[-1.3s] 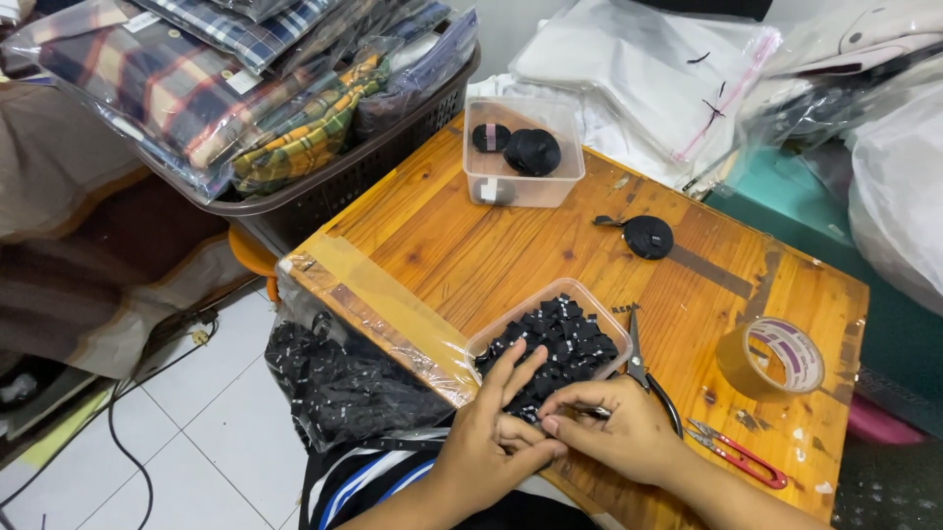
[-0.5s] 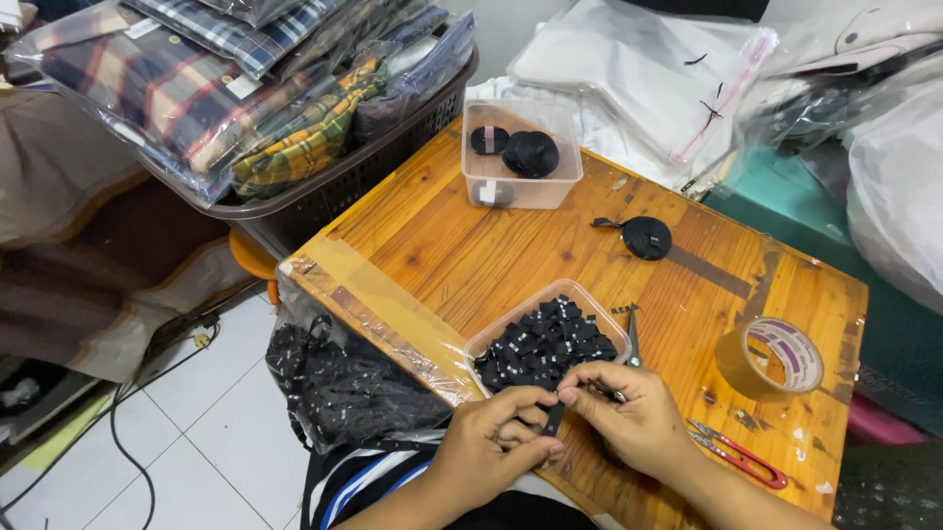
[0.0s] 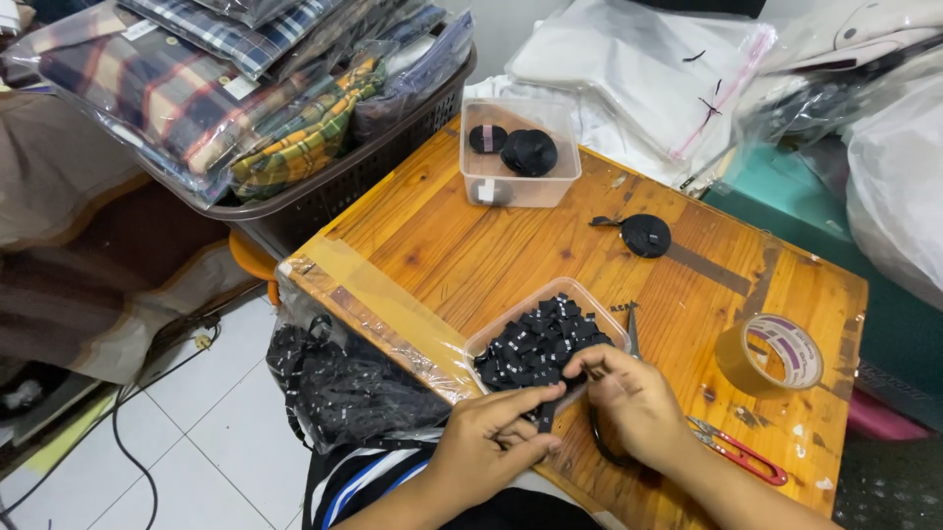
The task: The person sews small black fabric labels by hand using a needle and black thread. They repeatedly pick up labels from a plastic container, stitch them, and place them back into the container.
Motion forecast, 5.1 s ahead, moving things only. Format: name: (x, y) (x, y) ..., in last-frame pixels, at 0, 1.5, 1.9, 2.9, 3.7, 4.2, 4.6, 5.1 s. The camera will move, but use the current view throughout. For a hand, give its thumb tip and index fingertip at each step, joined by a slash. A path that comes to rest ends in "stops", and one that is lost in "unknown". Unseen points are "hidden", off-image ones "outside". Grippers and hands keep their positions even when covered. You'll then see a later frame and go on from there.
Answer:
black fabric label strip: (548, 414) (549, 416) (549, 417) (542, 434) (540, 424) (554, 410) (554, 422) (542, 408)
black thread snips: (604, 383) hidden hidden (590, 412) (583, 408) (609, 389) (607, 386) hidden
left hand: (559, 444)/(557, 392) (560, 439)/(556, 389) (559, 445)/(556, 393) (559, 454)/(503, 334) (553, 439)/(514, 339) (553, 437)/(541, 379) (560, 447)/(568, 407) (556, 438)/(553, 374)
right hand: (608, 375)/(567, 376) (568, 385)/(608, 432) (566, 388)/(612, 430) (578, 414)/(529, 386) (541, 415)/(546, 431) (563, 389)/(555, 393) (566, 382)/(560, 403) (577, 379)/(624, 422)

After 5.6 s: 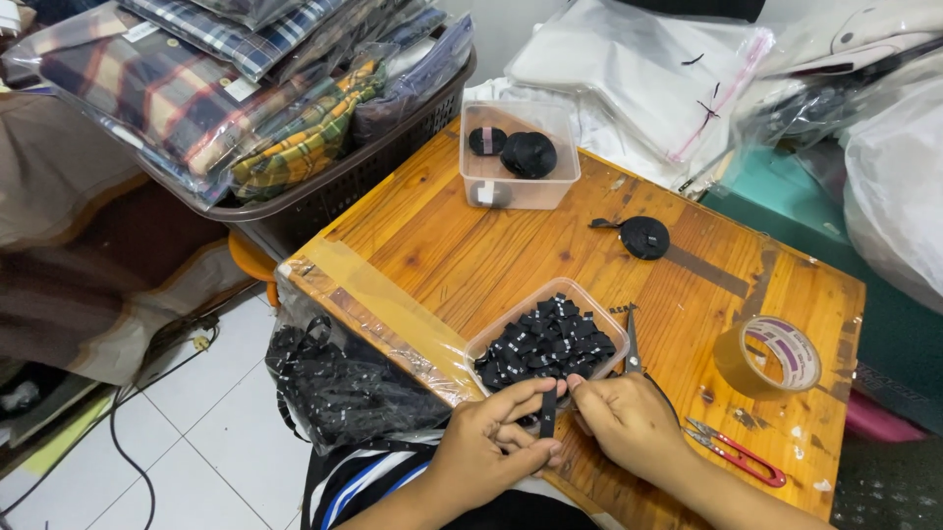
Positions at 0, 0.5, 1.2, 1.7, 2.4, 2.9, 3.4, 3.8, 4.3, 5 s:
black fabric label strip: (548, 414) (547, 415) (550, 416) (550, 421) (537, 431) (544, 428) (552, 410) (553, 415) (537, 407) (530, 411)
black thread snips: hidden hidden hidden hidden hidden (587, 407) (607, 399) (608, 400) (593, 412) (570, 438)
left hand: (556, 448)/(553, 383) (560, 449)/(555, 384) (560, 447)/(555, 385) (556, 453)/(555, 386) (549, 445)/(507, 336) (554, 449)/(512, 345) (555, 433)/(548, 435) (541, 424)/(540, 425) (525, 405)/(529, 398) (520, 406)/(528, 407)
right hand: (574, 381)/(604, 436) (570, 383)/(614, 428) (570, 384)/(614, 425) (568, 386)/(612, 423) (596, 365)/(555, 356) (546, 419)/(538, 414) (563, 398)/(556, 395) (563, 399)/(555, 389) (618, 383)/(563, 421) (563, 417)/(560, 450)

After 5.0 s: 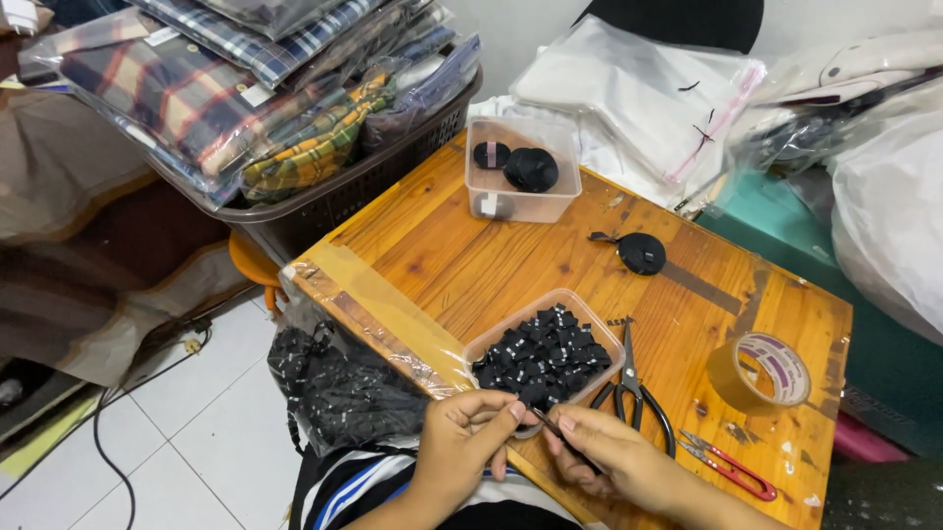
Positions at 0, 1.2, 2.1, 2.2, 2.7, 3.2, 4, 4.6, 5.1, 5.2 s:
black thread snips: (566, 442) (555, 437) (557, 436) (557, 437) (571, 423) (592, 431) (589, 400) (562, 433) stops
left hand: (519, 408)/(526, 410) (524, 417)/(534, 425) (527, 419)/(534, 427) (527, 419)/(535, 426) (512, 406)/(517, 401) (524, 425)/(531, 416) (527, 424)/(529, 422) (525, 414)/(525, 416) (533, 424)/(539, 432) (532, 424)/(539, 432)
right hand: (560, 421)/(556, 454) (549, 422)/(565, 456) (547, 415)/(563, 454) (547, 417)/(563, 455) (577, 403)/(559, 435) (559, 436)/(545, 424) (593, 387)/(567, 409) (557, 413)/(564, 456) stops

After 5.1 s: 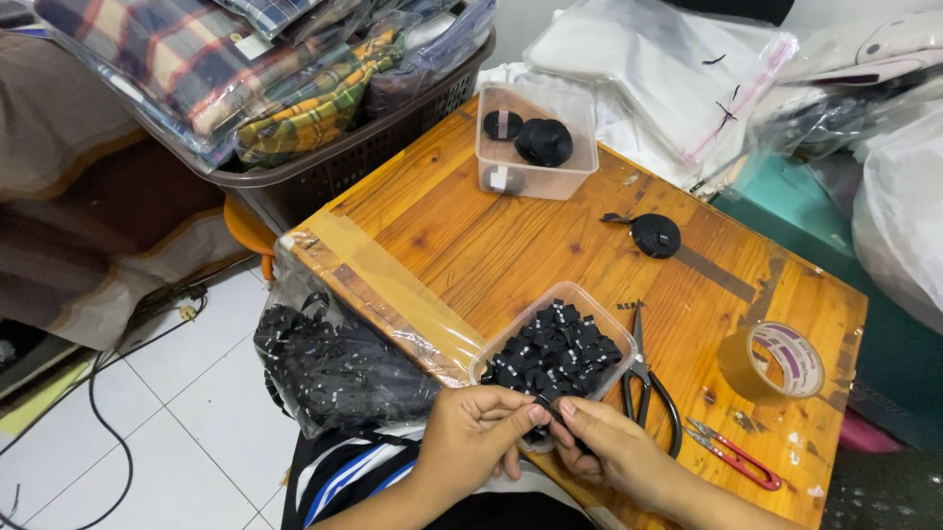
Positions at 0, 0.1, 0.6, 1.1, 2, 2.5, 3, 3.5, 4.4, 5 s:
black fabric label strip: (541, 405) (541, 405) (541, 405) (543, 408) (546, 409) (545, 412) (548, 409) (563, 405) (546, 403) (543, 403)
black thread snips: (567, 425) (567, 426) (564, 426) (564, 427) (565, 428) (565, 429) (598, 404) (617, 387) (570, 424) (566, 423)
left hand: (543, 410)/(549, 419) (542, 411)/(548, 419) (542, 411)/(546, 418) (543, 414)/(550, 422) (547, 415)/(553, 417) (548, 415)/(555, 421) (547, 423)/(545, 390) (545, 417)/(549, 422) (538, 406)/(548, 406) (536, 406)/(543, 405)
right hand: (560, 403)/(568, 445) (560, 403)/(570, 446) (559, 407)/(575, 448) (557, 407)/(571, 450) (558, 405)/(574, 452) (557, 408)/(573, 452) (561, 414)/(562, 416) (582, 390)/(581, 396) (566, 398)/(571, 446) (565, 399)/(574, 447)

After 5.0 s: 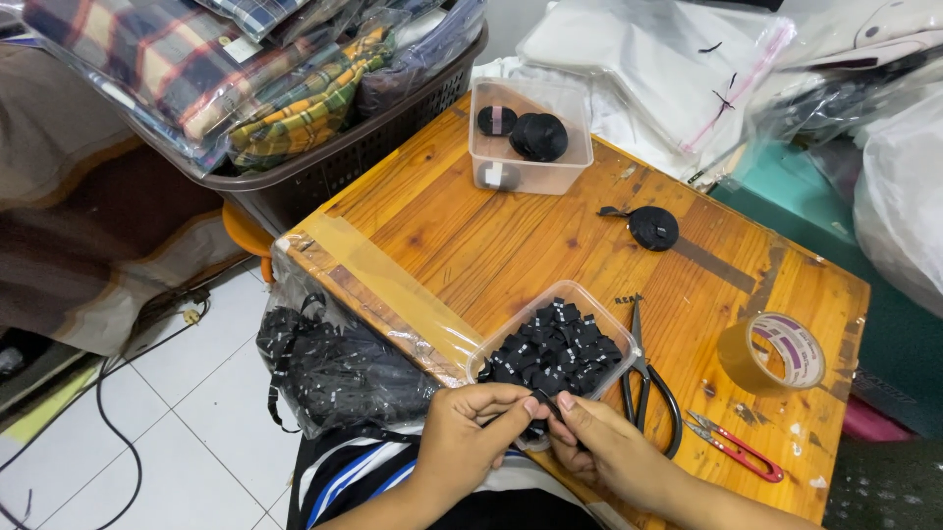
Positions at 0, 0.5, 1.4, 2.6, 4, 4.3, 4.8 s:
black thread snips: (563, 420) (564, 419) (563, 420) (561, 421) (563, 421) (594, 371) (620, 376)
left hand: (532, 404)/(539, 403) (536, 406)/(544, 405) (536, 407)/(545, 412) (538, 407)/(549, 413) (539, 411)/(547, 410) (534, 404)/(506, 327) (542, 415)/(545, 419)
right hand: (562, 396)/(572, 444) (560, 395)/(572, 444) (557, 396)/(572, 446) (557, 398)/(580, 445) (559, 398)/(584, 448) (597, 378)/(570, 410) (574, 387)/(576, 392)

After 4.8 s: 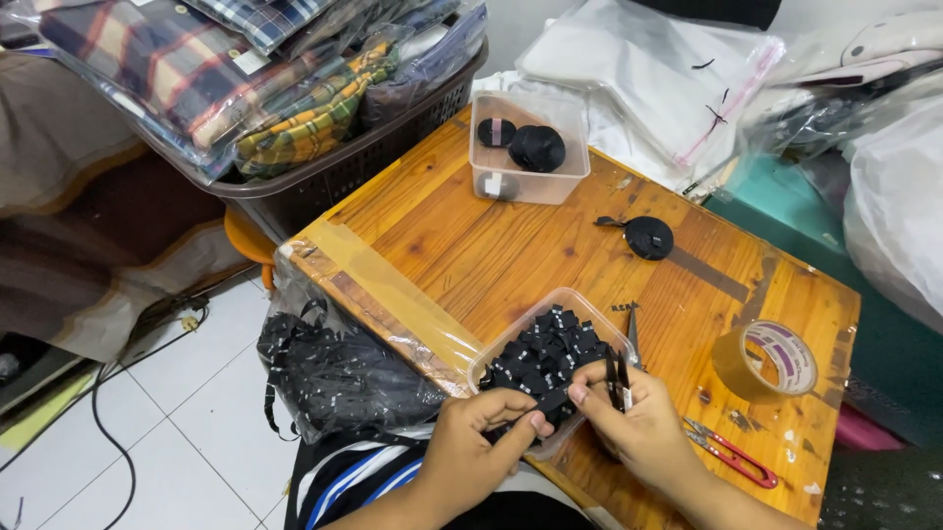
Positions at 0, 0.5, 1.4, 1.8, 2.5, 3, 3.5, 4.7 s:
black thread snips: (617, 380) (572, 424) (563, 427) (562, 427) (562, 428) (562, 426) (576, 394) (621, 367)
left hand: (541, 417)/(544, 421) (522, 402)/(525, 404) (533, 411)/(542, 414) (534, 412)/(543, 415) (538, 412)/(546, 418) (537, 410)/(547, 419) (538, 416)/(546, 419) (542, 426)/(548, 433)
right hand: (573, 391)/(575, 396) (567, 398)/(574, 452) (557, 401)/(581, 451) (555, 401)/(584, 450) (554, 402)/(583, 450) (555, 400)/(584, 449) (578, 394)/(556, 426) (581, 382)/(582, 388)

